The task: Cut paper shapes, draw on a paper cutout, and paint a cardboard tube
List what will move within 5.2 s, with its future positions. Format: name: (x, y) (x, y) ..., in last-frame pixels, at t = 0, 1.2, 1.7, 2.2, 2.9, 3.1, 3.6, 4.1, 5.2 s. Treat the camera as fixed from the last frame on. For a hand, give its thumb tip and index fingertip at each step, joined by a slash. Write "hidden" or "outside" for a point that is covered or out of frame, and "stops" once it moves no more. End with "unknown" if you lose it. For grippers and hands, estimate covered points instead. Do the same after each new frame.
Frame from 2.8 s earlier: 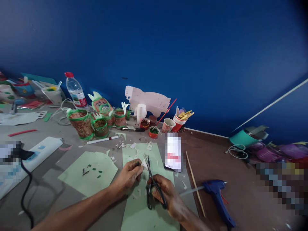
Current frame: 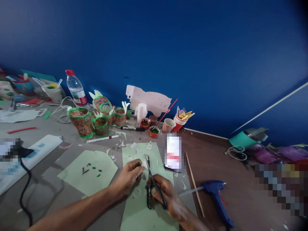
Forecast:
black-handled scissors: (153, 180) (154, 178) (167, 168) (163, 172) (157, 179) (152, 181) (153, 182) (152, 181) (163, 174)
small white paper piece: (144, 165) (144, 166) (151, 179) (152, 176) (146, 164) (146, 162) (148, 168) stops
left hand: (143, 169)/(138, 173) (144, 167)/(138, 173) (149, 182)/(143, 185) (150, 173)/(146, 180) (147, 161)/(143, 165) (147, 162)/(143, 167) (149, 167)/(143, 175) stops
right hand: (152, 188)/(147, 187) (149, 185)/(149, 183) (157, 180)/(160, 166) (152, 183)/(157, 172) (150, 186)/(150, 181) (147, 192)/(147, 187) (148, 190)/(147, 187) (147, 189)/(145, 188) (157, 179)/(155, 174)

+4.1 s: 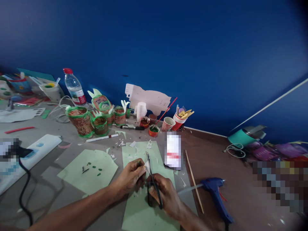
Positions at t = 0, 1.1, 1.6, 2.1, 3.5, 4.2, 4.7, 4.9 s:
black-handled scissors: (153, 179) (163, 172) (161, 175) (160, 178) (162, 175) (157, 176) (162, 175) (162, 174)
small white paper piece: (147, 166) (147, 166) (152, 178) (150, 172) (148, 167) (149, 171) stops
left hand: (149, 167)/(142, 174) (149, 167)/(143, 173) (156, 177)/(149, 175) (153, 171)/(146, 172) (150, 165)/(147, 164) (151, 170)/(147, 168) stops
right hand: (147, 188)/(146, 186) (157, 177)/(155, 172) (154, 186)/(155, 167) (155, 190)/(156, 169) (154, 183)/(153, 170) (153, 188)/(151, 172) (154, 183)/(151, 169) (155, 185)/(151, 170)

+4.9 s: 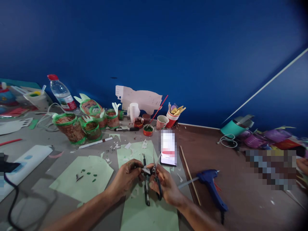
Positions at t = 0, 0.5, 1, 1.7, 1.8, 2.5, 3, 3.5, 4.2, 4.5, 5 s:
black-handled scissors: (156, 173) (152, 177) (152, 178) (148, 179) stops
small white paper piece: (146, 171) (143, 166) (144, 165) (139, 162) (140, 162) (139, 164) stops
left hand: (144, 168)/(142, 167) (145, 167)/(143, 162) (145, 168)/(143, 160) (141, 164)/(136, 159) (141, 165)/(137, 161) (142, 169)/(138, 164) (143, 169)/(137, 166) (143, 170)/(137, 168) (142, 169)/(137, 169) (141, 168)/(137, 166) (141, 168)/(136, 162)
right hand: (149, 185)/(146, 170) (146, 191)/(144, 171) (145, 191)/(144, 171) (147, 188)/(146, 181) (146, 190)/(146, 181) (146, 190)/(146, 187) (145, 192)/(146, 192) (140, 194)/(144, 191) (141, 191)/(143, 191) (141, 190)/(144, 190) (143, 191)/(145, 191)

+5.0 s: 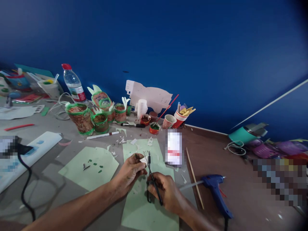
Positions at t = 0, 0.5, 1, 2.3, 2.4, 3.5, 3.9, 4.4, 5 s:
left hand: (147, 165)/(142, 158) (148, 163)/(143, 156) (148, 161)/(146, 165) (149, 163)/(144, 171) stops
right hand: (148, 187)/(149, 187) (150, 188)/(152, 189) (149, 184)/(149, 185) (149, 187)/(150, 187) (150, 187)/(151, 186) (153, 187)/(155, 187) (151, 187)/(152, 186) (152, 190)/(154, 188) (152, 189)/(156, 189)

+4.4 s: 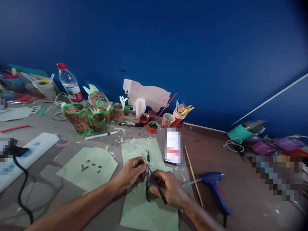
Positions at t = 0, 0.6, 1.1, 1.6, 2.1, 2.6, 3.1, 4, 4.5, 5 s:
black-handled scissors: (154, 177) (154, 177) (154, 174) (154, 176) (155, 177) (164, 166) (161, 168) (152, 175) stops
left hand: (147, 167)/(144, 171) (147, 167)/(143, 171) (149, 161)/(144, 171) (150, 163)/(144, 172) (150, 165)/(143, 172) (149, 160)/(144, 165) (146, 159)/(144, 162) (149, 160)/(144, 165) stops
right hand: (152, 189)/(153, 187) (151, 188)/(155, 188) (152, 185)/(154, 186) (151, 187)/(153, 187) (152, 187)/(156, 189) (158, 170)/(157, 169) (154, 175)/(154, 171) (150, 186)/(152, 185) stops

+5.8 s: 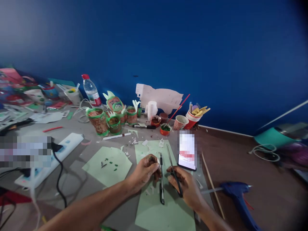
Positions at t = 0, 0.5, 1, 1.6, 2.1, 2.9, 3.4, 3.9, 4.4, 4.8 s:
black-handled scissors: (174, 172) (175, 168) (173, 170) (173, 169) (170, 170) (170, 172) (170, 171) (171, 172) (177, 172) (167, 172)
small white paper piece: (158, 166) hidden hidden (105, 174) hidden hidden hidden hidden hidden (111, 171)
left hand: (162, 164)/(156, 165) (167, 168)/(162, 167) (110, 173)/(109, 168) (103, 172)/(105, 173) (103, 164)/(104, 165) (104, 175)/(103, 178) (102, 169)/(99, 176) (121, 173)/(123, 173) (170, 174)/(168, 170) (173, 169)/(168, 167)
right hand: (165, 176)/(166, 176) (167, 173)/(168, 170) (168, 174)/(167, 171) (168, 175)/(167, 172) (166, 176)/(165, 170) (166, 177)/(165, 174) (167, 177)/(165, 175) (166, 177)/(165, 173) (170, 174)/(169, 169) (166, 182)/(167, 177)

